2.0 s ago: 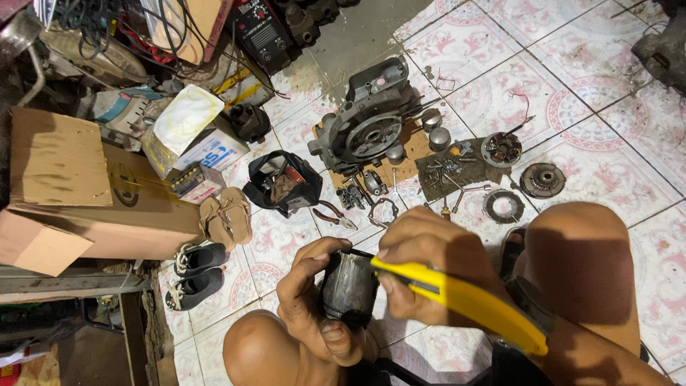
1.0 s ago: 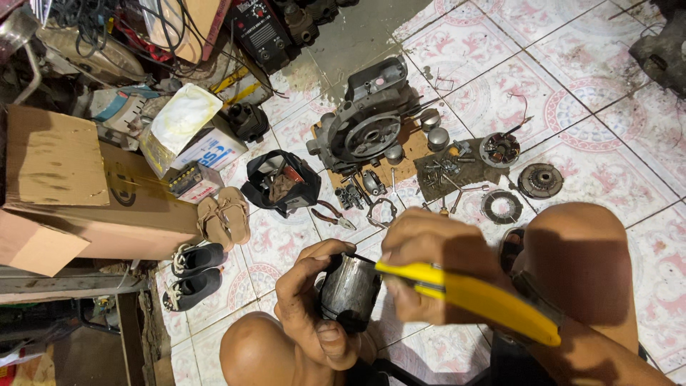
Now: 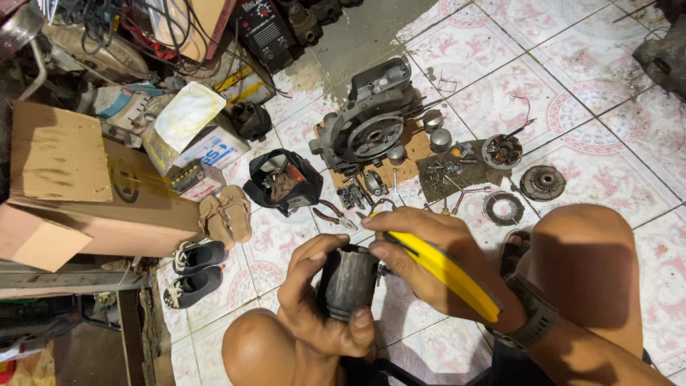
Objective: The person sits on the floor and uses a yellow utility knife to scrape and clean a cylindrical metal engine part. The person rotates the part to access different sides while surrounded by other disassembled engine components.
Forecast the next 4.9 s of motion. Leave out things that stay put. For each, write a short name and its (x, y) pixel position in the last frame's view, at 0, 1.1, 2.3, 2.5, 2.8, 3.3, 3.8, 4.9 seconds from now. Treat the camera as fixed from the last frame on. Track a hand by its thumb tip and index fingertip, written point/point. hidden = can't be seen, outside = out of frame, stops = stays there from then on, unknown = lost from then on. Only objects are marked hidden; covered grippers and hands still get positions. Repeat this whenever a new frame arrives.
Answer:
cylindrical metal piston: (349, 282) (346, 240) (348, 248) (349, 249) (350, 250) stops
yellow utility knife: (444, 269) (453, 265) (446, 282) (441, 295) (441, 296) (439, 300) (445, 294) (444, 294)
left hand: (361, 311)/(319, 260) (372, 254)/(325, 214) (384, 262)/(331, 221) (376, 263)/(332, 222) (377, 263)/(334, 222) (377, 269)/(334, 224) (384, 267)/(335, 223) (385, 265)/(337, 219)
right hand: (377, 251)/(367, 226) (398, 251)/(387, 229) (384, 274)/(372, 253) (379, 288)/(368, 264) (379, 287)/(367, 265) (376, 287)/(365, 266) (382, 282)/(370, 260) (380, 284)/(371, 260)

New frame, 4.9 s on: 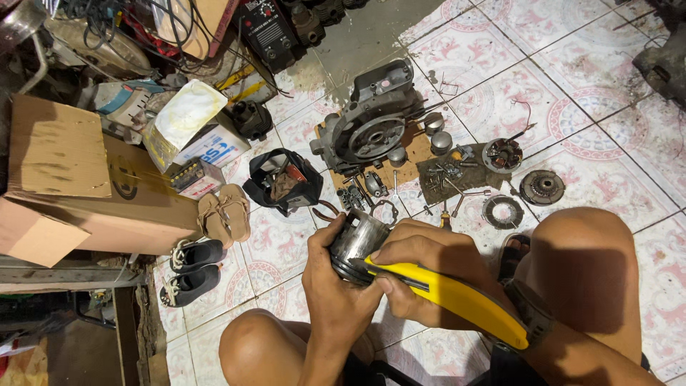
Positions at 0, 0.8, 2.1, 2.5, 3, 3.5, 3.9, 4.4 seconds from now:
right hand: (385, 284)/(376, 259) (386, 284)/(374, 261) (387, 287)/(381, 266) (397, 267)/(393, 247) (391, 282)/(382, 262) stops

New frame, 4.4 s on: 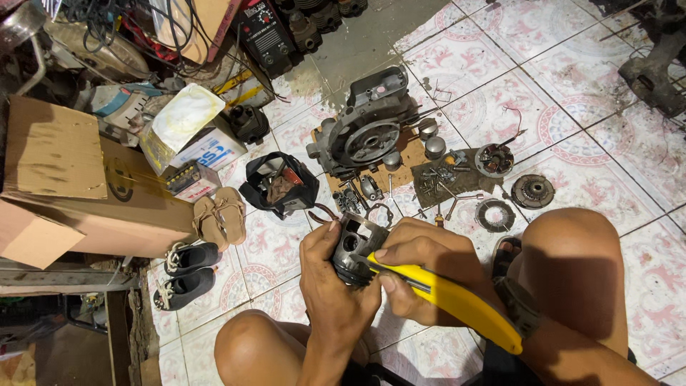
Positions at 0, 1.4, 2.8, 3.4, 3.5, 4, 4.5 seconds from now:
yellow utility knife: (449, 296) (447, 298) (441, 307) (447, 302) stops
right hand: (384, 280)/(377, 258) (384, 278)/(377, 257) (378, 288)/(369, 273) (385, 279)/(375, 262) stops

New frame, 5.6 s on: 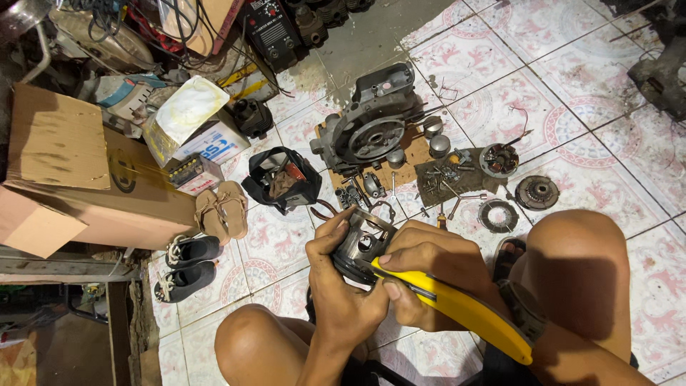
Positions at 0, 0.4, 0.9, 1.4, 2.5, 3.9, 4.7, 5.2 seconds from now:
right hand: (392, 280)/(383, 265) (391, 283)/(381, 270) (390, 287)/(381, 272) (397, 284)/(388, 263) (387, 288)/(385, 266) (390, 298)/(376, 274) (389, 292)/(380, 267) (388, 282)/(382, 263)

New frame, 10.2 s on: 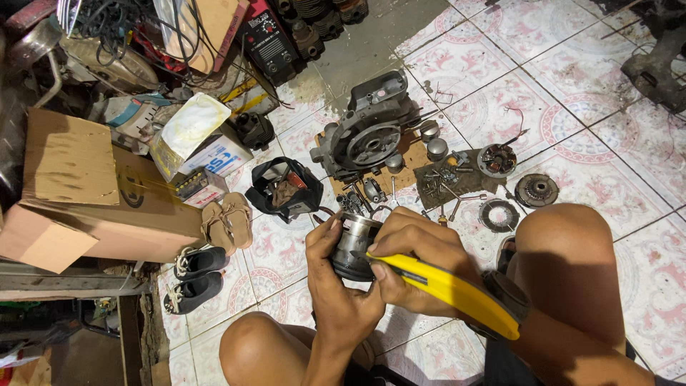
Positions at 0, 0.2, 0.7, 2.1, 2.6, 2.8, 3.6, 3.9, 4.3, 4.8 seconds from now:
right hand: (376, 269)/(375, 254) (375, 276)/(369, 262) (374, 272)/(372, 262) (377, 278)/(379, 267) (374, 285)/(375, 268) (376, 279)/(379, 266) (376, 279)/(377, 266) (369, 266)/(375, 257) (372, 272)/(377, 257) (373, 276)/(378, 266)

